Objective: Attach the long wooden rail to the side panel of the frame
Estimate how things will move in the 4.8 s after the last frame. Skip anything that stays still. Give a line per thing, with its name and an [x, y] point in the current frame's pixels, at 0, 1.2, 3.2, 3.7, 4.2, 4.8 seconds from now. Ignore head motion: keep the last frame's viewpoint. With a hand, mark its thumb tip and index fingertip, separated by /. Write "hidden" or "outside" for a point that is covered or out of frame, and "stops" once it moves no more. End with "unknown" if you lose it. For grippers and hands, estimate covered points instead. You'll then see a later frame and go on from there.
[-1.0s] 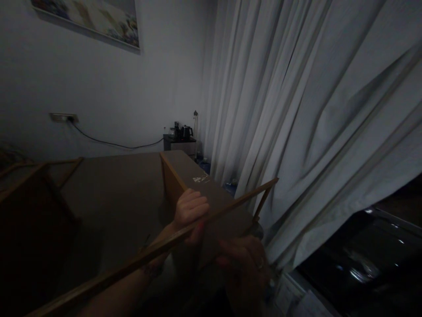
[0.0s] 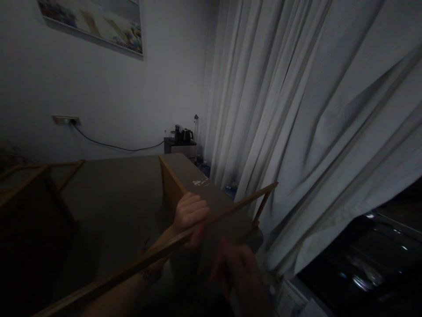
right hand: [222, 242]/[211, 278] [230, 242]/[226, 247] [220, 246]/[210, 290] [219, 248]/[217, 270] [224, 248]/[220, 267] [225, 252]/[220, 257]

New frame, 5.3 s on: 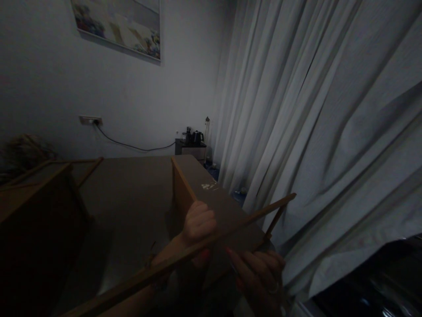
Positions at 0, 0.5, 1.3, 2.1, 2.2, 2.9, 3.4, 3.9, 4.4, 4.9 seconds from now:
small metal hex key: [222, 247] [222, 250] [222, 256] hidden hidden hidden [221, 256] [224, 259] hidden hidden
right hand: [239, 277]/[228, 257] [247, 278]/[221, 267] [235, 273]/[229, 267] [243, 281]/[229, 273] [251, 277]/[227, 277] [237, 294]/[209, 267] [239, 280]/[228, 269] [240, 282]/[235, 268] [244, 272]/[233, 273] [238, 277]/[217, 260]

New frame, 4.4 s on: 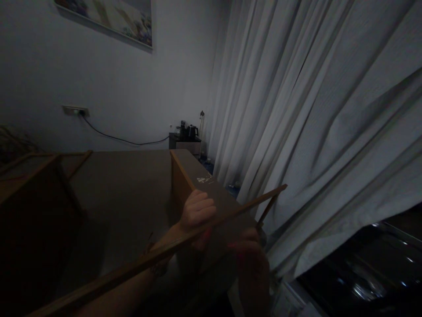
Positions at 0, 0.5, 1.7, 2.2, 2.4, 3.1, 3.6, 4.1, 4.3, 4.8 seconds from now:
left hand: [218, 216]/[207, 221] [217, 213]/[206, 221] [216, 224]/[206, 223] [217, 214]/[205, 222] [217, 217]/[206, 221] [212, 228]/[213, 224] [214, 220]/[211, 222] [213, 228]/[210, 224] stops
right hand: [241, 250]/[230, 253] [235, 255]/[216, 242] [237, 250]/[228, 254] [237, 254]/[222, 240] [239, 250]/[231, 246] [237, 260]/[228, 253] [242, 251]/[229, 257] [238, 261]/[225, 246] [242, 257]/[234, 242] [237, 253]/[236, 251]

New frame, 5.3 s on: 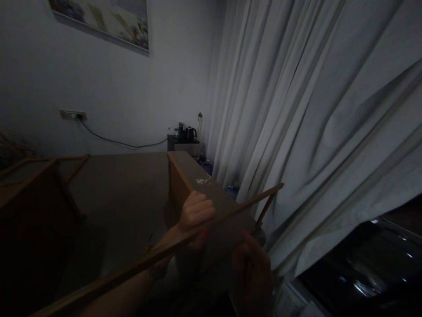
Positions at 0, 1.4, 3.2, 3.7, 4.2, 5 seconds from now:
right hand: [240, 249]/[238, 232] [240, 238]/[235, 231] unknown

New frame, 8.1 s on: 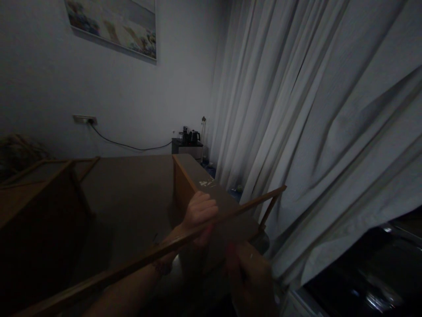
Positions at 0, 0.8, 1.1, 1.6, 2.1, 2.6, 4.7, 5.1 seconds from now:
right hand: [231, 248]/[227, 275] [228, 241]/[225, 263] [231, 245]/[227, 262] [234, 245]/[230, 264] [233, 247]/[229, 259] [233, 246]/[233, 252] [230, 263]/[218, 260] [233, 253]/[228, 243]

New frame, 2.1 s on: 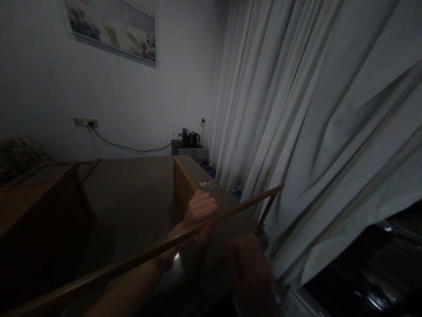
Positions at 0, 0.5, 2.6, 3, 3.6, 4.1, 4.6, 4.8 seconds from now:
right hand: [232, 242]/[228, 254] [231, 241]/[232, 247] [229, 257]/[217, 254] [232, 248]/[227, 238] [231, 241]/[213, 241] [232, 238]/[226, 229] [228, 248]/[216, 258] [228, 244]/[228, 235]

